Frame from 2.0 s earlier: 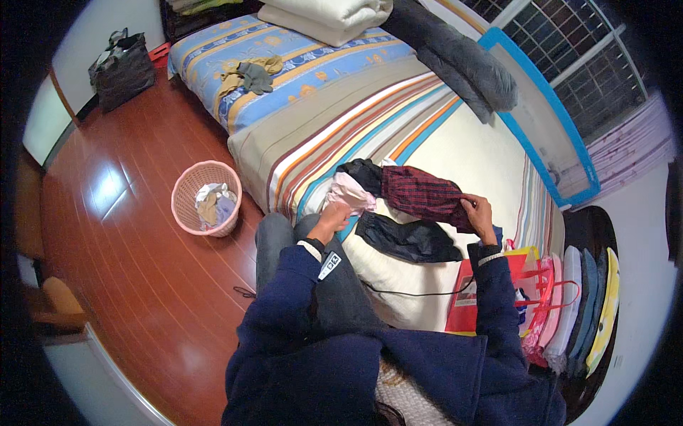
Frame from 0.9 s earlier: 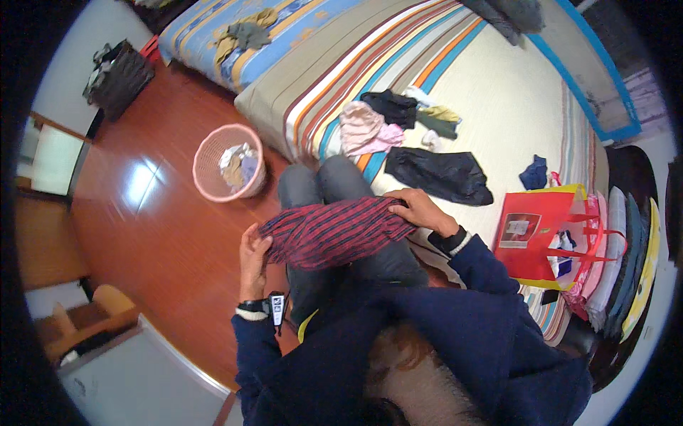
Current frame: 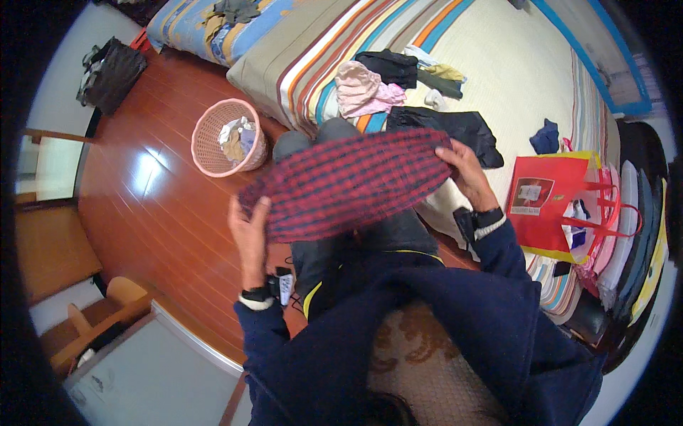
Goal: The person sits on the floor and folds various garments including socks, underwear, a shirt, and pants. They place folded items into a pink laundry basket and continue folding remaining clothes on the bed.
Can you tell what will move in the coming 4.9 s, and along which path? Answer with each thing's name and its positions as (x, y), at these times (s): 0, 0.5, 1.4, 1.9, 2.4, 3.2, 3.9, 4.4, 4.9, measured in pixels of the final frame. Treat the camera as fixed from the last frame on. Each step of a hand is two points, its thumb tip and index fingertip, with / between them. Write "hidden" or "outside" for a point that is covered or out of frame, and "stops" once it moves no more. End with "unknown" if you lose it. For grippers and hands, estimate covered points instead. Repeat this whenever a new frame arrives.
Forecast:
red and black plaid oversleeves: (344, 184) (338, 194) (340, 189) (298, 160) (309, 156) (312, 158) (310, 168) (315, 169) (315, 166)
left hand: (266, 197)/(256, 184) (269, 207)/(266, 215) (279, 223)/(279, 213) (277, 219)/(268, 204) (314, 232)/(315, 212) (321, 239)/(311, 231) (321, 234)/(314, 234) (304, 204)/(294, 207) (319, 217)/(308, 209)
right hand: (438, 150)/(431, 142) (408, 183)/(406, 188) (412, 148)/(404, 122) (351, 74)/(357, 45) (340, 202)/(325, 186) (328, 233)/(318, 214) (356, 185)/(349, 180) (349, 176)/(344, 170) (336, 213)/(329, 198)

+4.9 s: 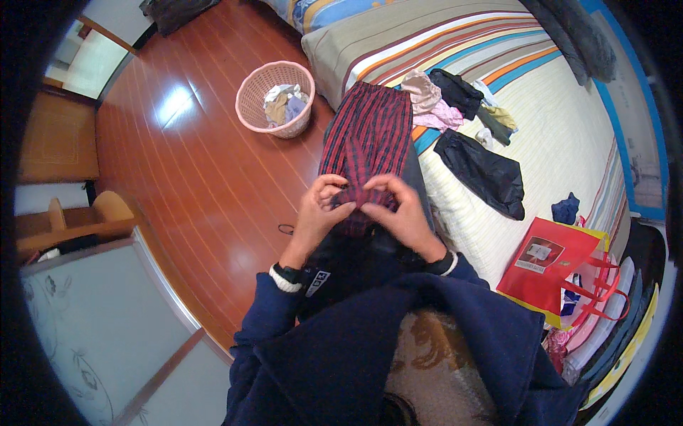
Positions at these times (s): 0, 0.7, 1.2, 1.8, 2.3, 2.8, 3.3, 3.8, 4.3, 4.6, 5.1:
red and black plaid oversleeves: (367, 152) (362, 160) (378, 170) (392, 100) (354, 158) (355, 151) (346, 154) (405, 59) (410, 182) (409, 180) (407, 165)
left hand: (351, 202)/(344, 190) (316, 216)/(313, 208) (342, 226)/(343, 212) (335, 219)/(329, 213) (302, 203)/(313, 194) (305, 206)/(317, 193) (317, 204)/(308, 184) (384, 90)/(385, 47) (381, 255)/(385, 247) (380, 235)/(391, 229) (391, 200)/(381, 214)
right hand: (370, 204)/(369, 186) (404, 121)/(409, 122) (444, 127)/(454, 129) (477, 52)/(479, 57) (423, 94)/(415, 79) (402, 84)/(396, 78) (385, 181)/(360, 153) (422, 61)/(415, 41) (424, 254)/(412, 236) (417, 253)/(408, 237) (418, 212)/(416, 208)

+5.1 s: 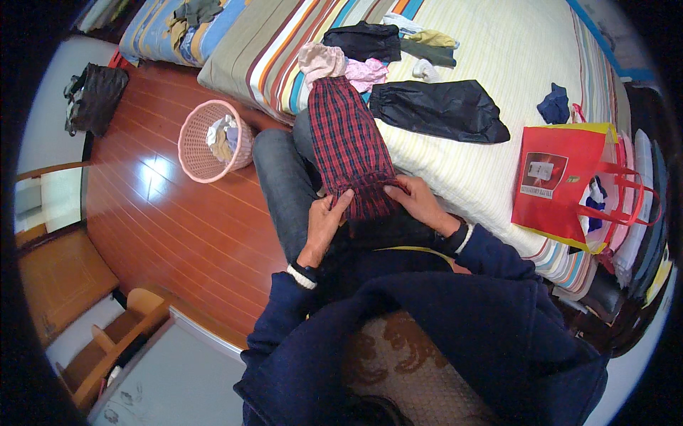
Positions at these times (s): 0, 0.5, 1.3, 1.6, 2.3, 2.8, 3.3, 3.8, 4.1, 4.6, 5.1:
red and black plaid oversleeves: (350, 147) (348, 146) (357, 156) (357, 160) (347, 161) (322, 163) (271, 126) (286, 148) (287, 138) (292, 149) (279, 149)
left hand: (350, 192)/(348, 209) (343, 204)/(322, 175) (338, 180)/(340, 178) (330, 165)/(338, 172) (334, 190)/(350, 187) (303, 172)/(300, 150) (268, 128)/(275, 111) (282, 157)/(288, 131) (283, 145)/(275, 128) (283, 154)/(286, 137) (278, 175)/(261, 149)
right hand: (385, 188)/(383, 184) (385, 217)/(360, 180) (388, 183)/(383, 163) (381, 168)/(374, 165) (375, 179)/(359, 160) (366, 127)/(350, 120) (291, 178)/(289, 126) (298, 159)/(308, 145) (294, 141)/(303, 131) (289, 163)/(297, 157) (283, 168)/(279, 158)

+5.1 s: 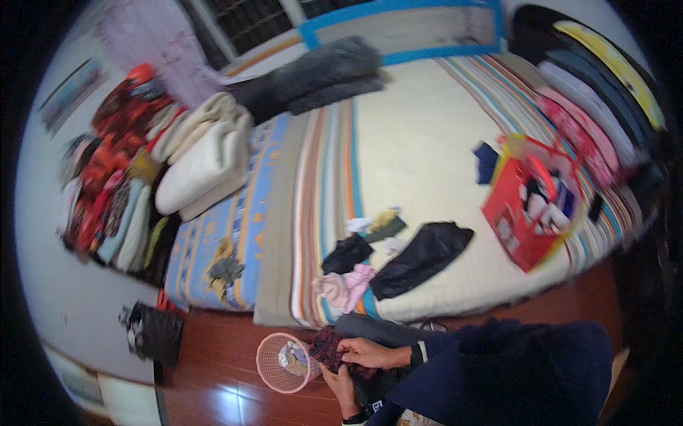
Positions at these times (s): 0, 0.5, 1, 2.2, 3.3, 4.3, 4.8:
red and black plaid oversleeves: (333, 349) (333, 338) (371, 329) (364, 331) (381, 339) (377, 334) (374, 333)
left hand: (341, 365)/(323, 354) (330, 336)/(325, 328) (363, 341)/(352, 329) (366, 344)/(345, 330) (375, 338)/(362, 326) (387, 347)/(369, 326) (375, 345)/(352, 325)
right hand: (340, 359)/(335, 354) (345, 354)/(345, 354) (395, 326)/(390, 315) (388, 334)/(375, 323) (403, 317)/(397, 313) (387, 333)/(377, 327) (381, 339)/(374, 330)

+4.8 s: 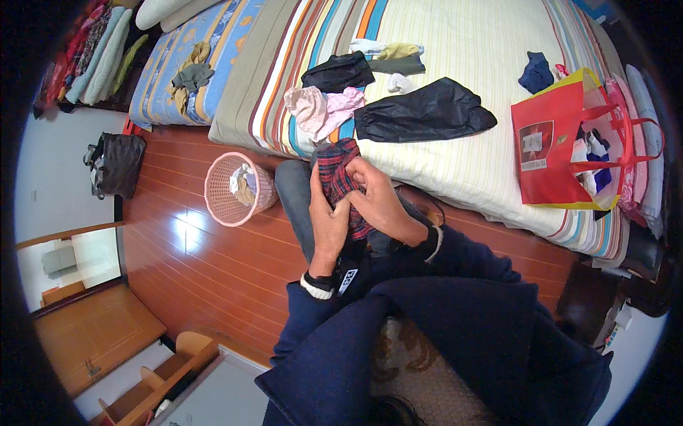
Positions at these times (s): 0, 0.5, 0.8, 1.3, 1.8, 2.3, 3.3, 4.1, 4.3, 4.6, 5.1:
red and black plaid oversleeves: (341, 179) (358, 193) (364, 197) (353, 204) (330, 189) (337, 191) (303, 184) (310, 189) (312, 177) (315, 151) (305, 169)
left hand: (338, 194)/(318, 160) (333, 193)/(331, 163) (338, 192)/(341, 170) (336, 199)/(345, 182) (310, 181)/(311, 166) (319, 193)/(334, 174) (292, 198)/(266, 181) (299, 180)/(302, 177) (305, 170)/(309, 167) (299, 166)/(301, 151) (300, 172)/(308, 165)
right hand: (348, 190)/(343, 175) (368, 171)/(366, 154) (369, 167)/(366, 158) (347, 166)/(346, 168) (343, 180)/(327, 162) (334, 178)/(326, 164) (306, 185)/(294, 174) (326, 193)/(324, 194) (329, 179)/(330, 189) (341, 153)/(328, 154) (326, 152)/(324, 158)

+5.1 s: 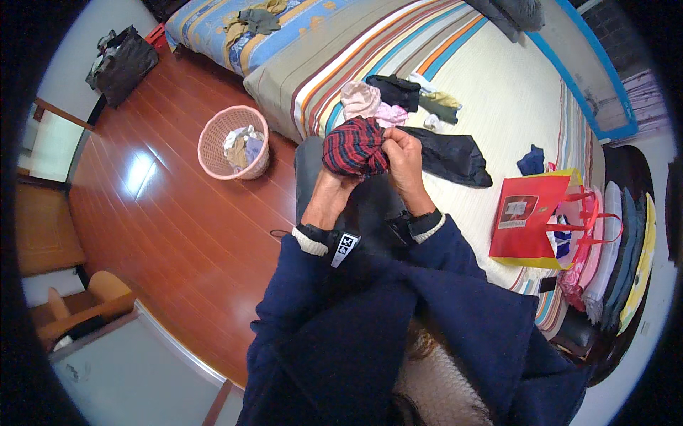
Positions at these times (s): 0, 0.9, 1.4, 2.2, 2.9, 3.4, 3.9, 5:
red and black plaid oversleeves: (354, 147) (352, 163) (366, 168) (361, 142) (402, 141) (405, 147) (413, 160) (604, 258)
left hand: (350, 147)/(355, 145) (365, 173)/(346, 148) (341, 172)/(354, 138) (359, 157)/(364, 148) (376, 140)/(392, 141) (396, 157)/(382, 146) (397, 147)/(398, 149) (403, 150)/(402, 156)
right hand: (382, 142)/(379, 146) (376, 150)/(372, 151) (381, 138)/(370, 137) (385, 129)/(377, 138) (389, 152)/(371, 141) (405, 157)/(405, 136) (405, 167)/(420, 149) (613, 265)/(610, 253)

